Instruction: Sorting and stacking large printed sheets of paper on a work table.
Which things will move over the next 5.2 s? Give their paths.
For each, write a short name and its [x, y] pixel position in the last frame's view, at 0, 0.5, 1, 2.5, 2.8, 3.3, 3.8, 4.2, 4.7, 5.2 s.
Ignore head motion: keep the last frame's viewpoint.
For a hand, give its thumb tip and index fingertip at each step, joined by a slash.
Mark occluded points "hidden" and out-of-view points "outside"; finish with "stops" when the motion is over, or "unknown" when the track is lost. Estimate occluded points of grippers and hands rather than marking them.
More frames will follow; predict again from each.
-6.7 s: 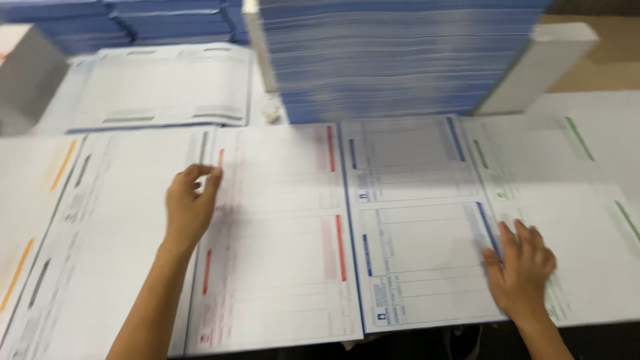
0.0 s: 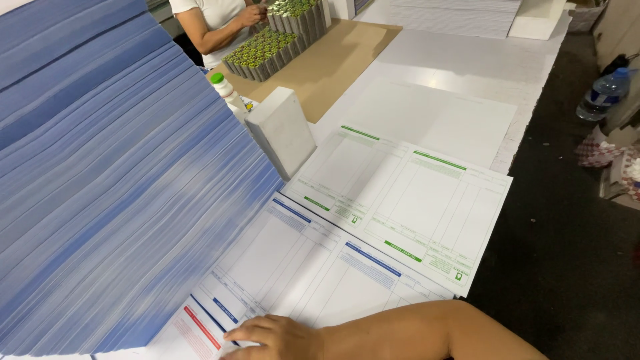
right hand: outside/[239, 358] outside/[229, 345] [241, 350]/[248, 344] [234, 349]/[257, 341] outside/[251, 359] outside [307, 311]/[315, 308] [329, 282]/[320, 274] [309, 301]/[317, 300] [313, 314]/[320, 321]

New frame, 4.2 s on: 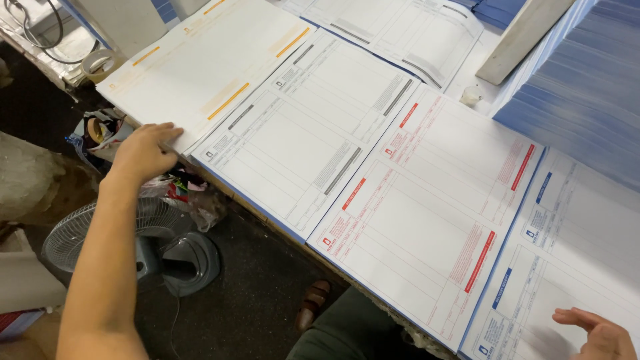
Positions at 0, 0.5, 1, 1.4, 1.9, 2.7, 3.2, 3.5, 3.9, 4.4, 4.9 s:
orange-topped set of printed sheets: [205, 70] [215, 59] [306, 111] [328, 124] [433, 198] [517, 219] [533, 271] [623, 305] outside outside outside
left hand: [165, 151]/[176, 133] [189, 121]/[181, 117] [287, 229]/[297, 214] [284, 219]/[284, 211] [408, 304]/[431, 302] [433, 321]/[435, 315] [457, 357]/[487, 352] [491, 357]/[504, 349] outside outside outside
right hand: [582, 332]/[576, 314] [601, 323]/[576, 323] [606, 335]/[568, 331] [611, 340]/[570, 333] [597, 354]/[559, 340] outside/[542, 349] [532, 339]/[576, 312] outside outside outside outside

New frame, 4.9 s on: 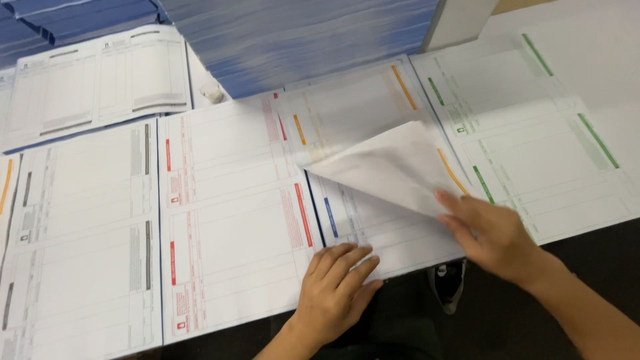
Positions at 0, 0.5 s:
orange-topped set of printed sheets: [380, 150] [503, 159]
left hand: [378, 280]/[372, 256] [365, 286]/[362, 260]
right hand: [446, 229]/[441, 216] [539, 234]/[543, 232]

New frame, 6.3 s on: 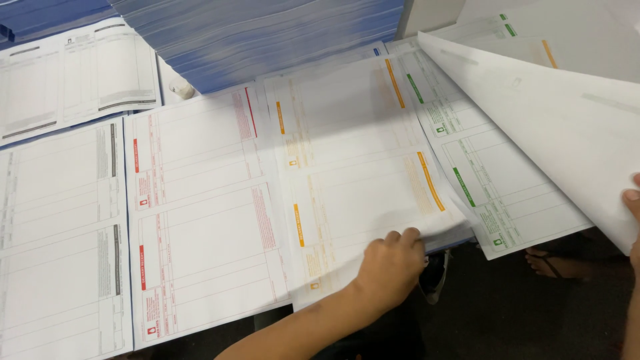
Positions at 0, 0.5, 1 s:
orange-topped set of printed sheets: [560, 125] [530, 136] [493, 149]
orange-topped set of printed sheets: [355, 180] [354, 160] [409, 169]
left hand: [414, 262]/[410, 256] [408, 231]/[417, 217] [454, 268]/[456, 263]

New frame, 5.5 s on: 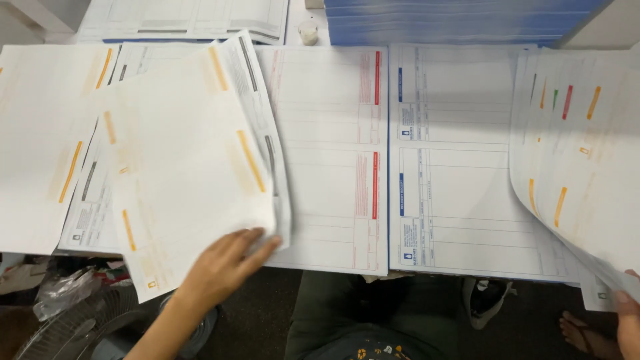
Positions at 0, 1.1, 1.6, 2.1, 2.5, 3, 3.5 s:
orange-topped set of printed sheets: [595, 165] [632, 186] outside outside outside outside outside
orange-topped set of printed sheets: [570, 170] [613, 199] [638, 201] outside outside outside outside
orange-topped set of printed sheets: [185, 165] [286, 179] [286, 174] [392, 163] [442, 165] [456, 149] [501, 187]
left hand: [254, 251]/[269, 235] [329, 291]/[334, 278] [327, 279]/[327, 267] [481, 275]/[524, 266] [530, 266]/[525, 265] [536, 236]/[536, 231] [581, 308]/[587, 304]
right hand: [619, 292]/[625, 281] outside unknown

